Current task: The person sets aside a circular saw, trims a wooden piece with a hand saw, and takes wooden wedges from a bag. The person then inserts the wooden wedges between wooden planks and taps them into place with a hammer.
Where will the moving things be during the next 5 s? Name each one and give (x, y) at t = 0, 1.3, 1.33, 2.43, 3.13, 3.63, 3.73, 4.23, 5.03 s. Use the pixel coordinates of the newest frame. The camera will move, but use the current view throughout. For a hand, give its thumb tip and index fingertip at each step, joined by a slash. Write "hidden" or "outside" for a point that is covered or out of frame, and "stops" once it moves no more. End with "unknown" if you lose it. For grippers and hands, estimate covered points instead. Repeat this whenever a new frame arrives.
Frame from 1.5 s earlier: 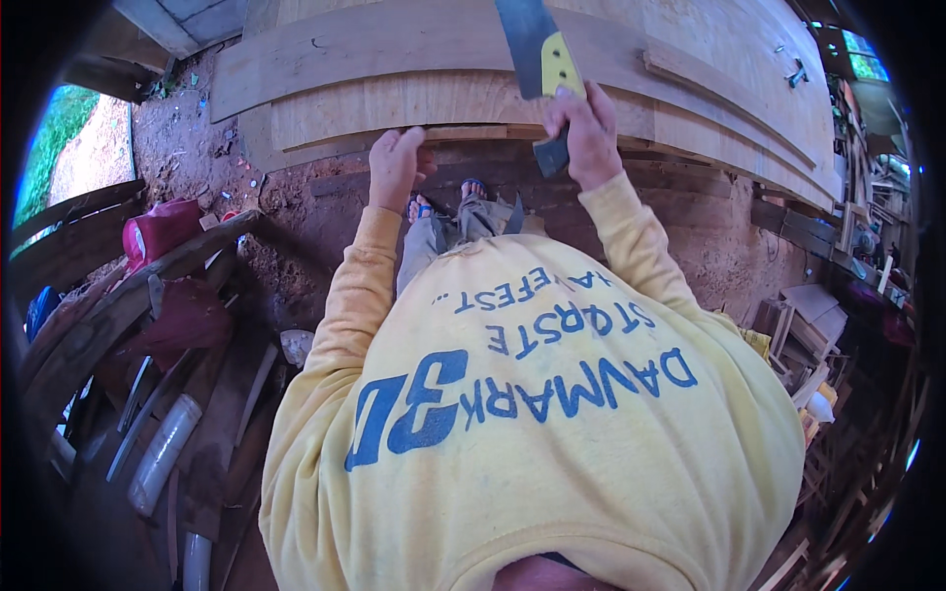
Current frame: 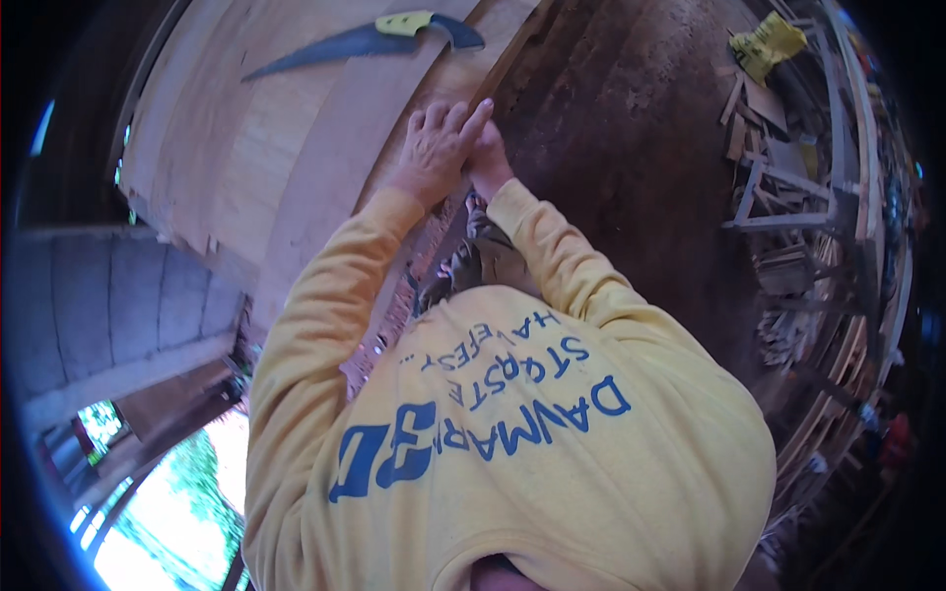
hand saw with yellow and black handle: (359, 40) (359, 40) (359, 40) (359, 40) (359, 40) (359, 40) (364, 41) (521, 232) (439, 192)
left hand: (456, 152)/(489, 105) (461, 154)/(488, 131) (462, 154)/(490, 131) (431, 232)/(447, 201) (423, 213)/(439, 186) (430, 226)/(433, 192) (425, 222)/(429, 189) (355, 194)/(350, 164) (440, 279)/(444, 253)
right hand: (447, 129)/(451, 121) (448, 142)/(453, 129) (449, 143)/(454, 130) (469, 121)/(470, 127) (452, 130)/(462, 129) (444, 27)/(463, 4) (433, 34)/(453, 14) (515, 264)/(519, 255) (399, 268)/(410, 254)

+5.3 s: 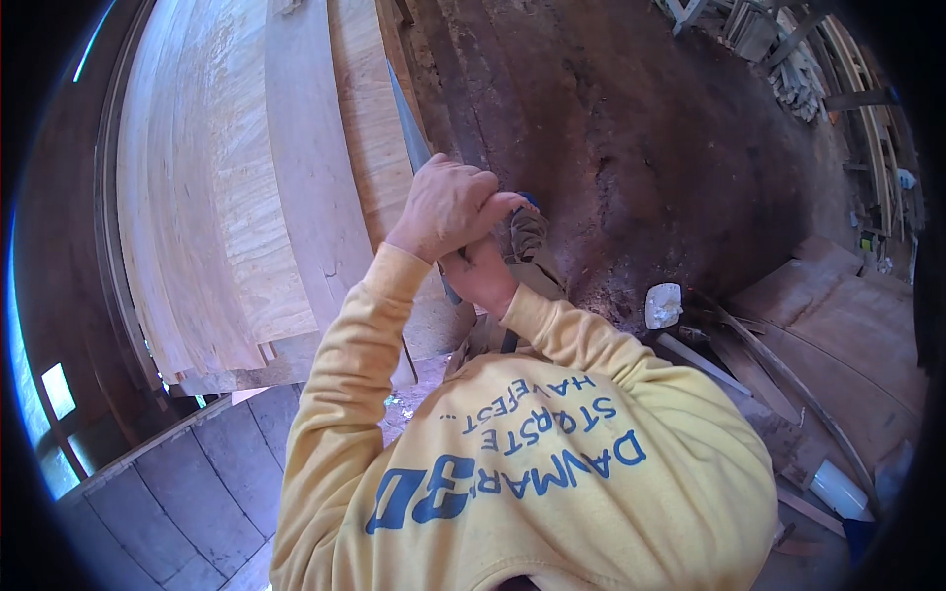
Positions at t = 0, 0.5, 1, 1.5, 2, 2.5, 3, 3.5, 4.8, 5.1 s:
hand saw with yellow and black handle: (418, 145) (404, 109) (404, 112) (391, 80) (404, 138) (406, 128) (395, 137) (553, 118) (524, 37) (339, 19)
left hand: (507, 182)/(473, 190) (490, 123)/(456, 140) (494, 143)/(459, 153) (467, 105)/(445, 120) (486, 151)/(471, 157) (492, 144)/(475, 146) (504, 150)/(477, 146) (441, 110)/(423, 80) (436, 99)/(404, 111) (462, 114)/(454, 101)
right hand: (437, 230)/(435, 205) (423, 190)/(421, 171) (426, 208)/(420, 192) (407, 181)/(403, 168) (425, 226)/(420, 200) (429, 214)/(427, 195) (434, 216)/(428, 213) (565, 182)/(560, 187) (547, 76)/(545, 78) (364, 13)/(363, 23)

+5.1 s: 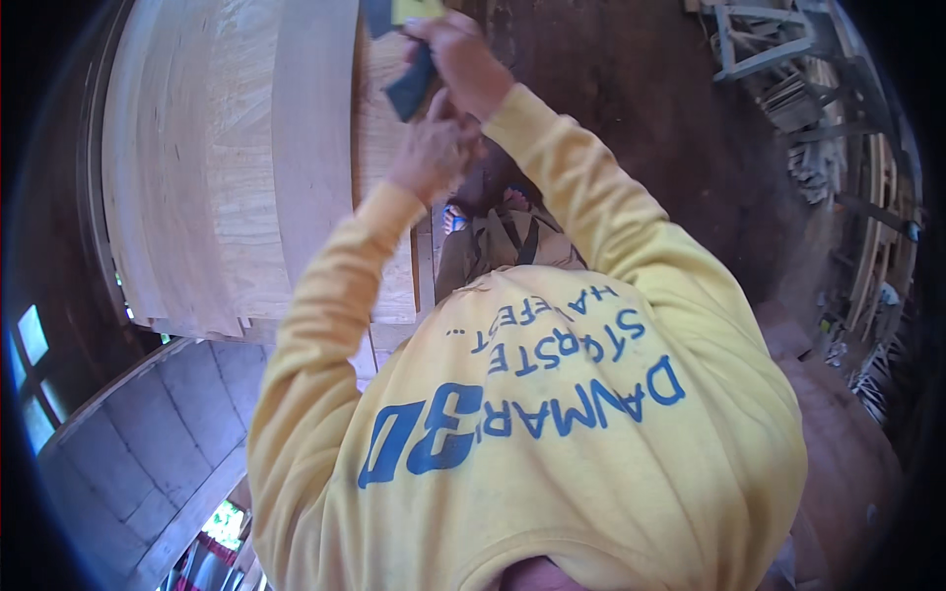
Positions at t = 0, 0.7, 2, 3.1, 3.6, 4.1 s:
hand saw with yellow and black handle: (381, 15) (282, 79) stops
blue-handled claw hammer: hidden hidden hidden hidden outside (505, 12)
left hand: (479, 148)/(475, 131) (472, 127)/(464, 112) outside outside outside (414, 186)/(425, 172)
right hand: (411, 26)/(406, 35) (389, 46)/(407, 34) unknown

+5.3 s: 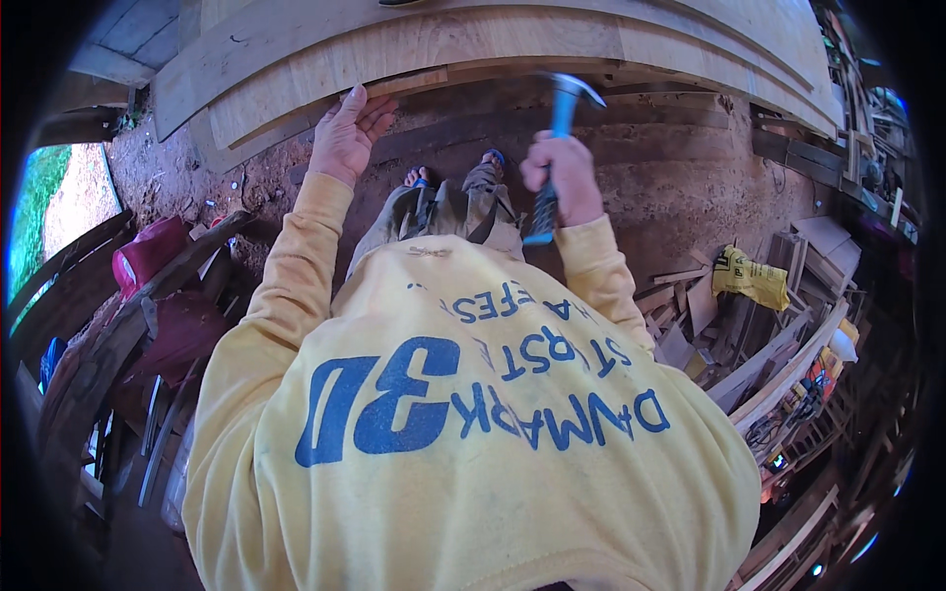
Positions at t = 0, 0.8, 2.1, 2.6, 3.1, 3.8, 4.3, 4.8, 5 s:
blue-handled claw hammer: (559, 140) (566, 143) (773, 201) (790, 202) (820, 225) (858, 202) (859, 188) (853, 175) (856, 178)
thin flat wooden wedge: (405, 83) (363, 140) (614, 120) (690, 148) (764, 163) (808, 162) (816, 159) (813, 149) (812, 148)
left hand: (360, 84)/(368, 87) (336, 123)/(343, 119) (623, 64)/(616, 69) (711, 125)/(705, 120) (777, 144)/(773, 148) (821, 150)/(816, 150) (825, 142)/(818, 142) (818, 126)/(813, 127) (816, 126)/(813, 127)
right hand: (539, 143)/(540, 142) (546, 135)/(549, 140) (725, 185)/(725, 189) (742, 189)/(741, 191) (782, 215)/(780, 214) (830, 199)/(829, 197) (836, 183)/(834, 181) (834, 166)/(833, 164) (836, 169)/(835, 167)

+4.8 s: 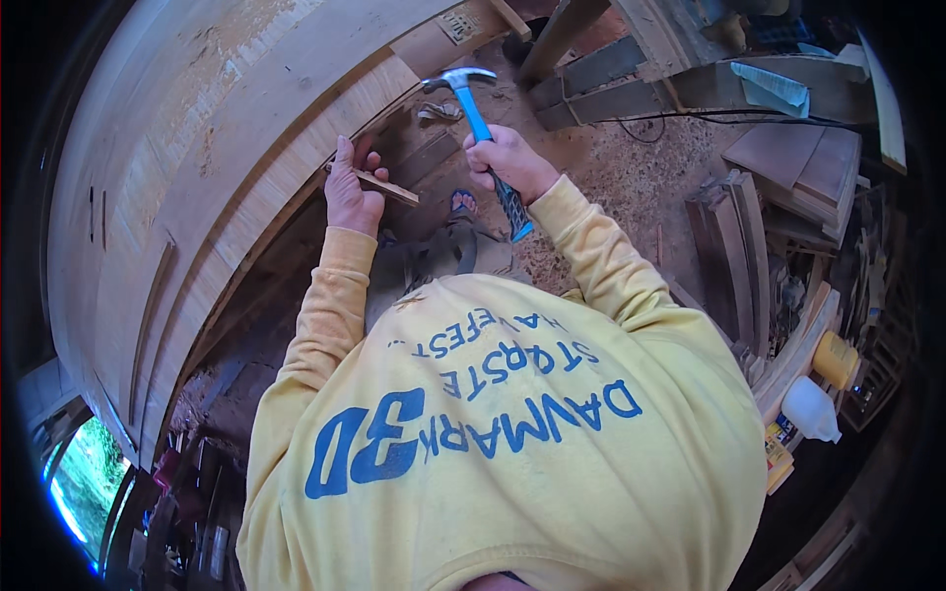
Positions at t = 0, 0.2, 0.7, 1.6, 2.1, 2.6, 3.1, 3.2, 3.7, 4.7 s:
blue-handled claw hammer: (483, 139) (519, 130) (499, 126) (508, 116) (519, 136) (489, 130) (503, 140) (490, 136) (485, 144) (437, 192)
thin flat wooden wedge: (383, 185) (382, 186) (380, 189) (383, 183) (388, 174) (417, 155) (420, 170) (409, 159) (411, 157) (330, 249)
left hand: (338, 134)/(351, 136) (337, 137)/(349, 139) (339, 141)/(347, 141) (344, 144)/(347, 141) (347, 149)/(347, 142) (376, 117)/(376, 118) (380, 130)/(382, 128) (372, 127)/(374, 126) (374, 122)/(376, 121) (271, 219)/(281, 217)
right hand: (484, 137)/(481, 135) (505, 131)/(502, 128) (489, 139)/(487, 136) (486, 136)/(485, 135) (508, 140)/(505, 138) (476, 129)/(474, 130) (487, 139)/(485, 140) (478, 133)/(477, 134) (472, 140)/(474, 145) (422, 194)/(419, 192)

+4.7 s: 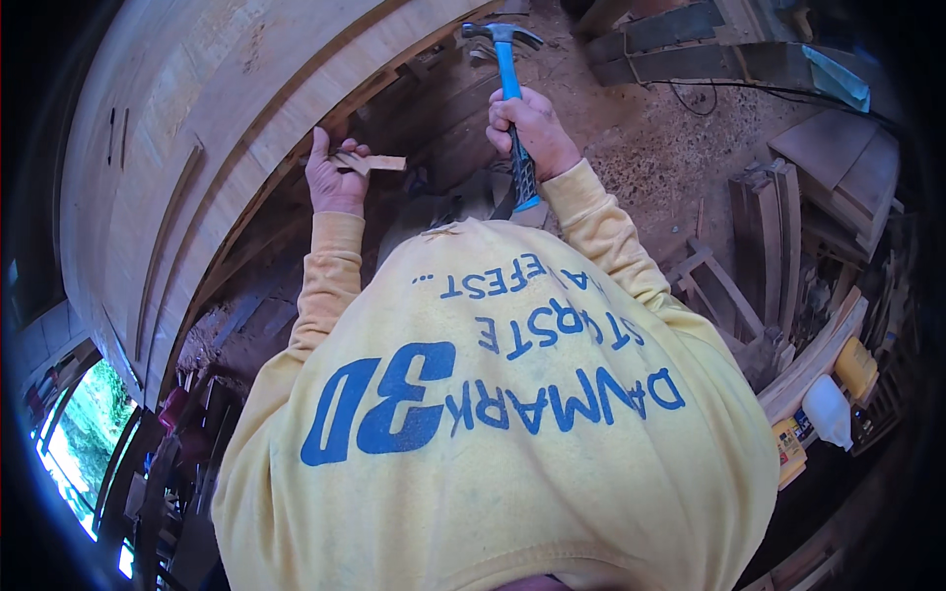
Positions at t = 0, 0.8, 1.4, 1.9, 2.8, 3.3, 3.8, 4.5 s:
blue-handled claw hammer: (513, 103) (474, 141) (461, 155) (504, 167) (356, 217) (380, 194) (382, 199) (395, 205)
thin flat wooden wedge: (378, 163) (379, 158) (363, 167) (380, 239) (317, 216) (316, 220) (312, 216) (294, 230)
short wooden wedge: (350, 161) (353, 160) (333, 171) (357, 243) (295, 222) (298, 224) (293, 223) (270, 227)
long thick wooden wedge: hidden hidden (357, 108) (387, 221) (316, 196) (320, 201) (315, 194) (270, 200)
left hand: (316, 126)/(327, 124) (317, 125)/(325, 127) (298, 133)/(315, 133) (321, 184)/(329, 184) (261, 191)/(264, 189) (257, 192)/(263, 194) (257, 189)/(266, 193) (243, 215)/(253, 215)
right hand: (497, 103)/(493, 101) (460, 132)/(458, 133) (454, 151)/(452, 148) (490, 156)/(488, 156) (352, 220)/(349, 216) (360, 206)/(361, 203) (373, 203)/(375, 201) (386, 207)/(385, 202)

